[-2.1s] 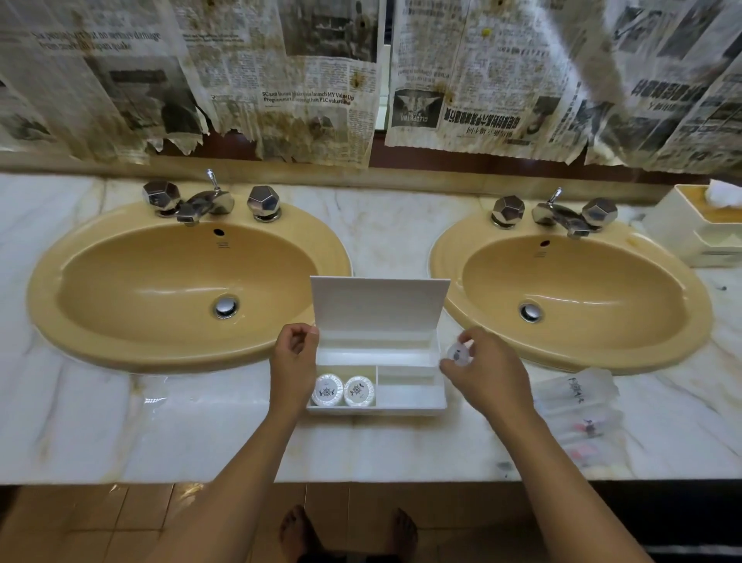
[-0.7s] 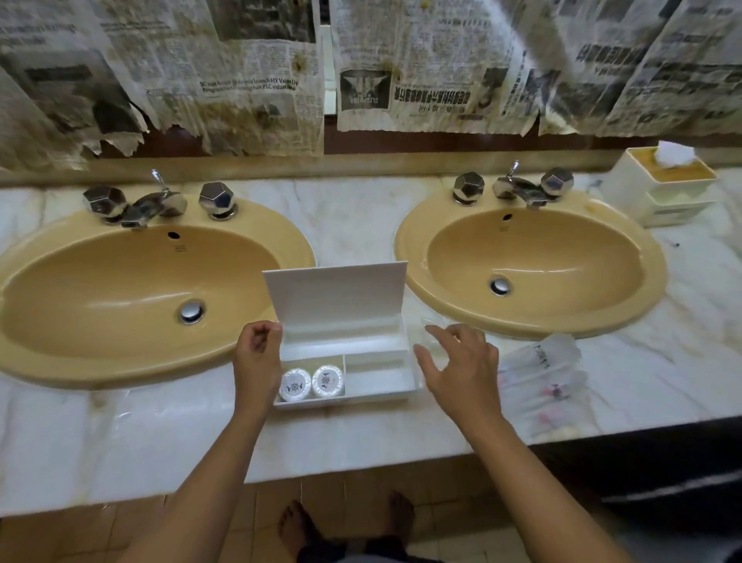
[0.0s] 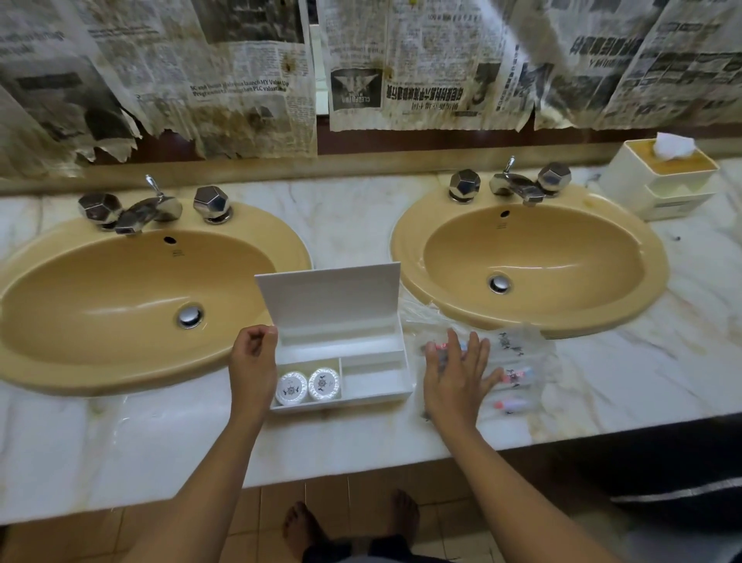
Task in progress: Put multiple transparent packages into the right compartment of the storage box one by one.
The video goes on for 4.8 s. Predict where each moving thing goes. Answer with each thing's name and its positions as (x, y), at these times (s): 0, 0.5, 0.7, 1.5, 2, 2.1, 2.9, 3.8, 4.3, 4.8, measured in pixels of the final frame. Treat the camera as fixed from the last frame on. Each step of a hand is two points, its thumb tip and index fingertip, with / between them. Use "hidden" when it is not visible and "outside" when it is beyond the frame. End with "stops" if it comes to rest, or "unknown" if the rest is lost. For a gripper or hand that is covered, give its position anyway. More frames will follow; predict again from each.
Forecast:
wrapped toothbrush packet: (493, 427) (493, 427) (479, 411) (433, 377) (328, 340) (324, 341) (338, 348) stops
wrapped toothbrush packet: (489, 405) (489, 405) (489, 405) (489, 405) (489, 405) (489, 405) (489, 405) (485, 371) (288, 307) (321, 336)
wrapped toothbrush packet: (493, 376) (493, 362) stops
right hand: (432, 346)/(449, 328) (456, 377)/(445, 374) (437, 426)/(422, 405) (411, 336)/(403, 342) (312, 320)/(312, 326) (314, 330)/(316, 339) (414, 328)/(403, 325) (444, 349)/(429, 352) (312, 258)/(293, 264) (312, 338)/(304, 330)

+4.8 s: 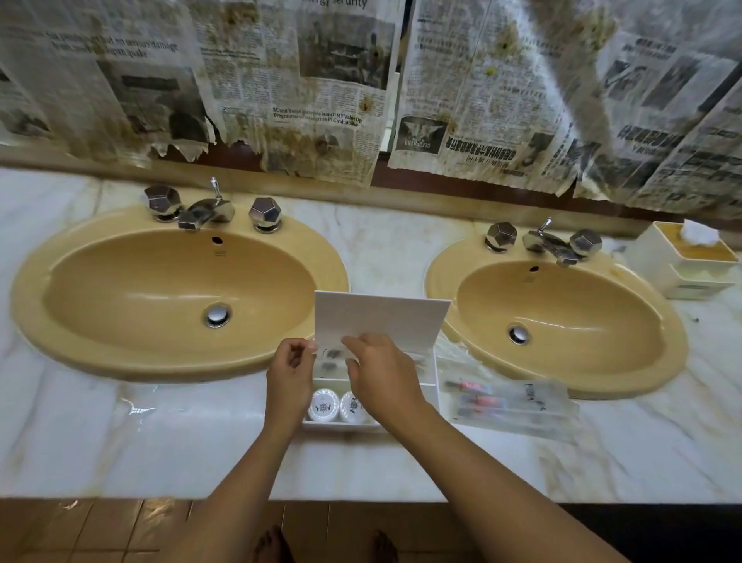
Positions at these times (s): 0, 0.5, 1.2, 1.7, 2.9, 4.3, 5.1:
wrapped toothbrush packet: (506, 390) (506, 390) (506, 390) (506, 390) (371, 370) (370, 370) hidden
wrapped toothbrush packet: (512, 405) (512, 405) (512, 405) (512, 405) (512, 405) (514, 381) (375, 364)
right hand: (353, 360)/(346, 350) (324, 374)/(342, 365) (427, 340)/(417, 338) (484, 388)/(468, 382) (351, 367)/(358, 368) (492, 366)/(473, 360) (345, 355)/(349, 362)

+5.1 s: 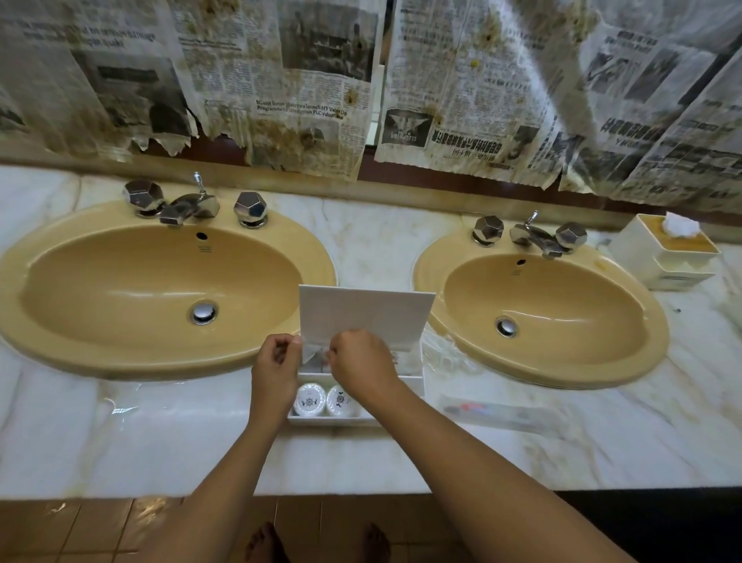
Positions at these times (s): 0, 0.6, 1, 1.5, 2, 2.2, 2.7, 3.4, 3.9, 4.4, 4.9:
wrapped toothbrush packet: (501, 414) (501, 414) (501, 414) (493, 404) (422, 320) (372, 309) (359, 363) stops
right hand: (331, 349)/(336, 356) (323, 351)/(330, 363) (454, 341)/(440, 335) (472, 393)/(460, 394) (411, 275)/(403, 281) (357, 279)/(348, 279) (328, 361)/(328, 370) (326, 368)/(346, 359) (337, 342)/(343, 340) (430, 341)/(432, 310) (431, 361)/(421, 337)

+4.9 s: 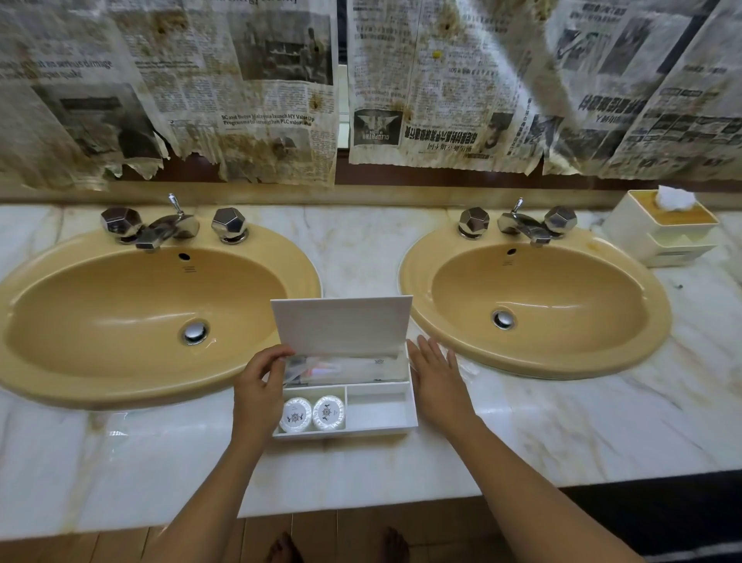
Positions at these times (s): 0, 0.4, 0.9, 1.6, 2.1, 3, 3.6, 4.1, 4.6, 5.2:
small transparent package: hidden hidden hidden (421, 371) (430, 332) (377, 409) (376, 413) (376, 413) (376, 413) hidden
small transparent package: hidden hidden hidden hidden hidden hidden hidden (451, 388) (380, 393) (373, 412)
right hand: (417, 365)/(410, 339) (426, 393)/(422, 367) (435, 385)/(436, 367) (424, 370)/(423, 377) (434, 316)/(431, 320) (376, 403)/(369, 407) (453, 385)/(452, 372) (461, 370)/(454, 376) (370, 374)/(363, 379) (360, 401)/(363, 412)

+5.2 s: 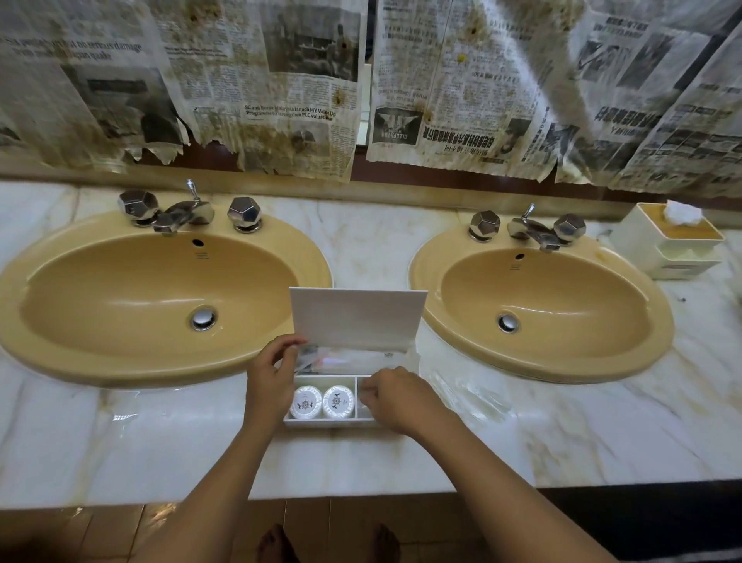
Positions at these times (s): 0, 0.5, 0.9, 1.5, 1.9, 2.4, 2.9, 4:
small transparent package: hidden hidden (447, 392) (428, 360) (379, 403) (387, 404) (387, 404) hidden
small transparent package: hidden hidden hidden hidden hidden hidden (473, 387) (377, 403)
right hand: (370, 392)/(372, 403) (458, 357)/(451, 347) (456, 389)/(449, 384) (432, 351)/(429, 356) (386, 393)/(369, 384) (440, 351)/(431, 349) (485, 389)/(475, 375) (375, 404)/(362, 396)

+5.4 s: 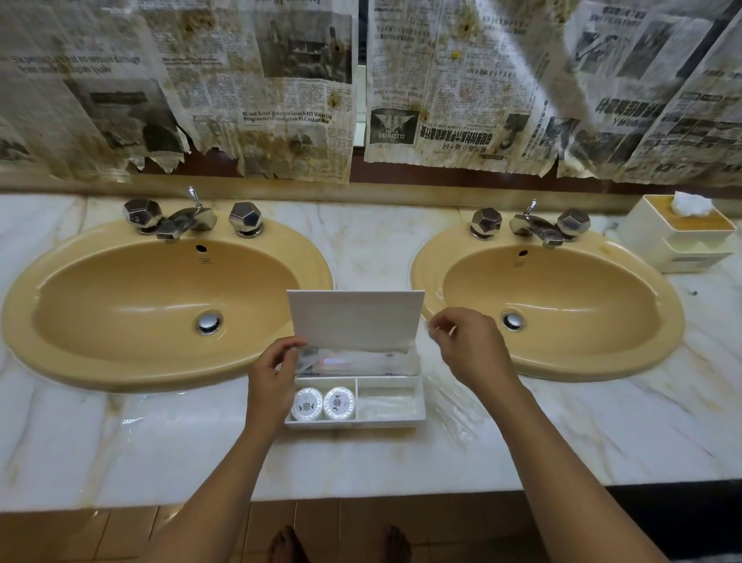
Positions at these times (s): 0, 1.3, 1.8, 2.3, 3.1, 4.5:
small transparent package: (438, 342) (387, 403) (387, 403) hidden hidden hidden
small transparent package: hidden hidden (464, 388) (389, 376) (385, 402) hidden
small transparent package: hidden (451, 413) (451, 413) hidden hidden (379, 401)
right hand: (437, 329)/(429, 331) (465, 352)/(460, 341) (471, 374)/(462, 382) (388, 349)/(381, 351) (399, 361)/(389, 366) (371, 388)/(363, 398)

